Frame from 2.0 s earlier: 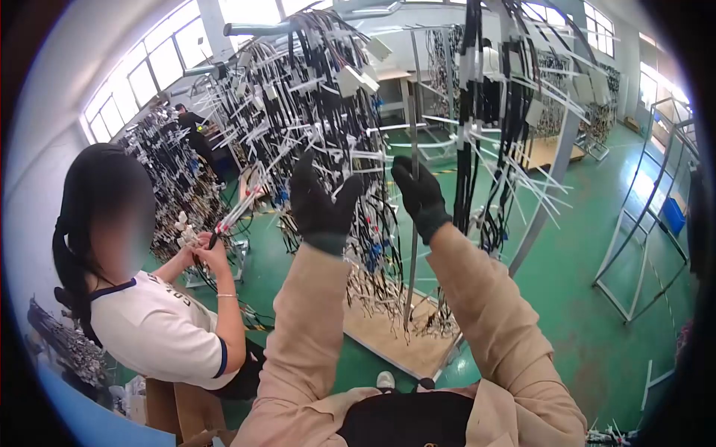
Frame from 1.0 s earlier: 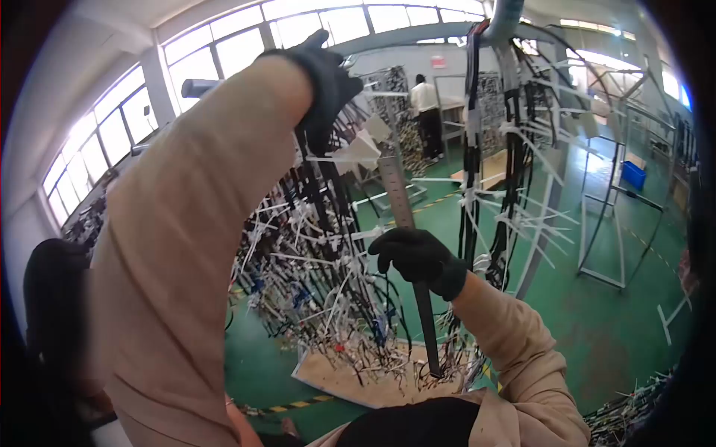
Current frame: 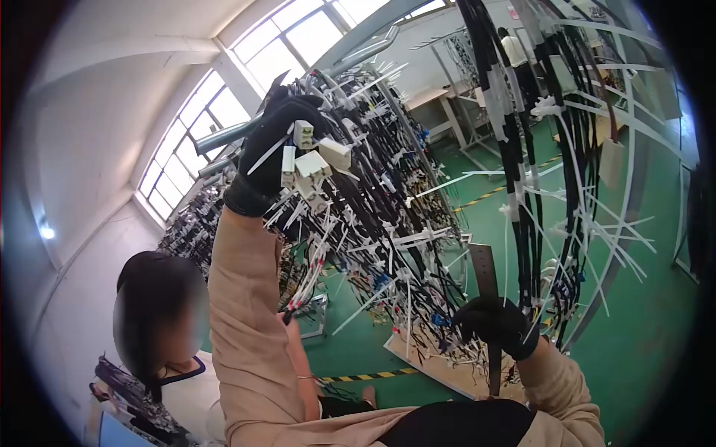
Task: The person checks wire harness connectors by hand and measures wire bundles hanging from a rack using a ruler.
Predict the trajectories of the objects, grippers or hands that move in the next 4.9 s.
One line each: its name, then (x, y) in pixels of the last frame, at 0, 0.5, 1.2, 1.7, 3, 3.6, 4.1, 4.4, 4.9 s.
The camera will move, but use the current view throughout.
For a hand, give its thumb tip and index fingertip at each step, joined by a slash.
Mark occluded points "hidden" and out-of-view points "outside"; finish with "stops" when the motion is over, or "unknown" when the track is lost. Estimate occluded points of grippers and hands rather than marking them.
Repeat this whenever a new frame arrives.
steel ruler: (490, 313) (474, 311) (474, 315) (473, 314) (448, 306) (453, 317) (485, 322) (484, 317) (492, 330)
black wire harness bundle with white and blue connectors: (386, 229) (377, 232) (379, 238) (382, 241) (412, 253) (437, 253) (461, 255) (458, 249) (468, 242)
left hand: (317, 137)/(319, 129) (305, 136)/(313, 127) (284, 138)/(304, 116) (279, 136)/(301, 116) (280, 209)/(263, 189) (398, 302)/(391, 285) (415, 310)/(416, 297) (425, 323)/(435, 317) (449, 311)/(460, 310)
right hand: (465, 317)/(458, 317) (452, 315)/(442, 318) (451, 317)/(444, 322) (457, 308)/(445, 310) (439, 277)/(420, 271) (443, 286)/(435, 297) (472, 290)/(468, 302) (472, 305)/(465, 297) (481, 306)/(479, 315)

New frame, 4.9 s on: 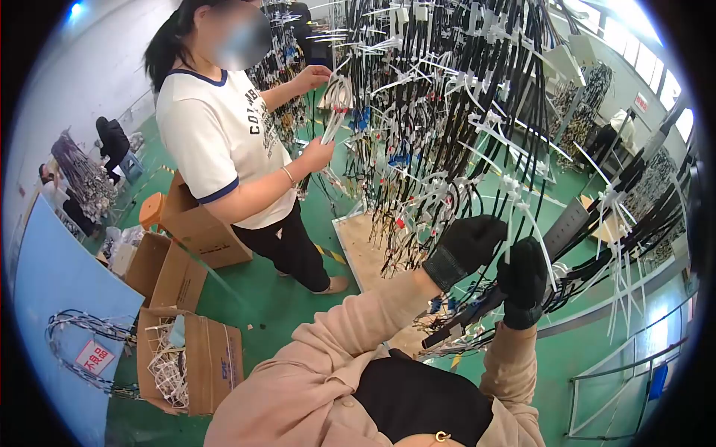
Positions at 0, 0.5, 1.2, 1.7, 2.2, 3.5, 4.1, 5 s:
steel ruler: (520, 274) (511, 272) (503, 289) (492, 289) (434, 251) (510, 167) (507, 125) (515, 136)
black wire harness bundle with white and blue connectors: (510, 190) (504, 184) (491, 183) (406, 151) (454, 162) (487, 156) (480, 148) (432, 130)
left hand: (500, 228)/(504, 235) (488, 225)/(489, 217) (512, 230)/(505, 214) (393, 176)/(407, 176) (445, 206)/(454, 205) (484, 237)/(491, 231) (489, 200)/(493, 203) (428, 203)/(435, 211)
right hand: (526, 246)/(520, 253) (515, 247)/(507, 249) (481, 264)/(480, 260) (480, 274)/(477, 267) (426, 262)/(429, 252) (543, 50)/(534, 49) (581, 39)/(584, 28) (567, 48)/(547, 49)

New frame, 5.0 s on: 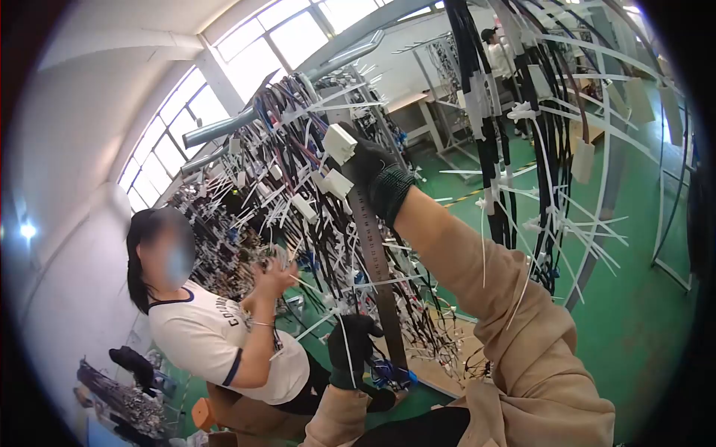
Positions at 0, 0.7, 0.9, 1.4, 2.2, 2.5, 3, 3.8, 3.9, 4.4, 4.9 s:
steel ruler: (369, 240) (373, 238) (375, 236) (384, 241) (390, 260) (388, 266) (401, 275) (457, 311) (459, 314) (467, 335) (460, 346)
black wire harness bundle with white and blue connectors: (327, 274) (330, 276) (334, 277) (342, 281) (358, 281) (358, 287) (359, 291) (383, 281) (390, 281) (409, 263) (429, 312)
left hand: (361, 324)/(371, 325) (373, 321)/(380, 320) (381, 323)/(386, 323) (390, 321)/(397, 318) (400, 313)/(404, 313) (401, 318)/(404, 313) (395, 325)/(399, 318) (406, 301)/(416, 297) (409, 295)/(420, 290) (405, 268)/(423, 264) (416, 316)/(435, 301)
right hand: (347, 128)/(339, 143) (343, 134)/(336, 146) (344, 134)/(339, 142) (345, 130)/(338, 138) (338, 142)/(335, 144) (338, 150)/(334, 151) (355, 158)/(352, 155) (427, 296)/(430, 295) (431, 297)/(429, 295) (437, 311)/(426, 309) (432, 332)/(425, 333)

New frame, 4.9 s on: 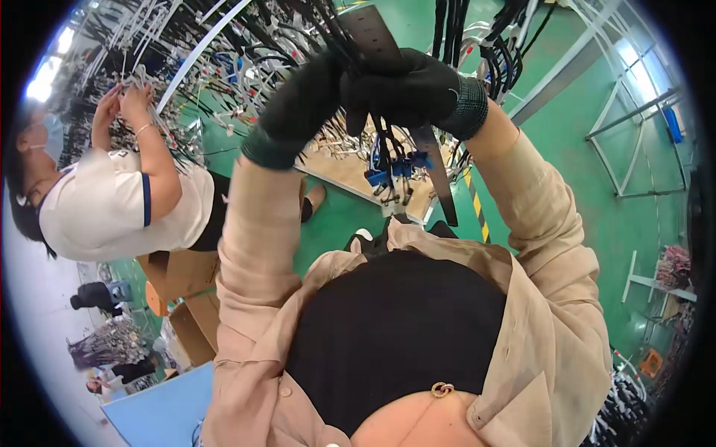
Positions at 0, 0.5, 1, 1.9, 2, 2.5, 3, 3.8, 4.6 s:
steel ruler: (416, 117) (359, 156) (338, 198) (290, 225) (294, 228) (300, 234) (292, 213) (276, 217) (295, 220)
black wire harness bundle with white and blue connectors: (352, 61) (350, 110) (331, 157) (278, 181) (281, 182) (278, 189) (250, 191) (231, 203) (232, 201)
left hand: (329, 72)/(360, 53) (319, 214)/(347, 190) (291, 248)/(317, 205) (234, 198)/(278, 193) (231, 203)/(282, 197) (231, 220)/(284, 216) (188, 228)/(232, 206) (160, 207)/(205, 210) (144, 209)/(186, 224)
right hand: (364, 89)/(350, 94) (338, 115)/(326, 128) (350, 103)/(318, 121) (271, 140)/(268, 159) (270, 141)/(269, 152) (258, 144)/(269, 138) (253, 132)/(261, 129) (260, 160)/(241, 139) (269, 182)/(264, 126)

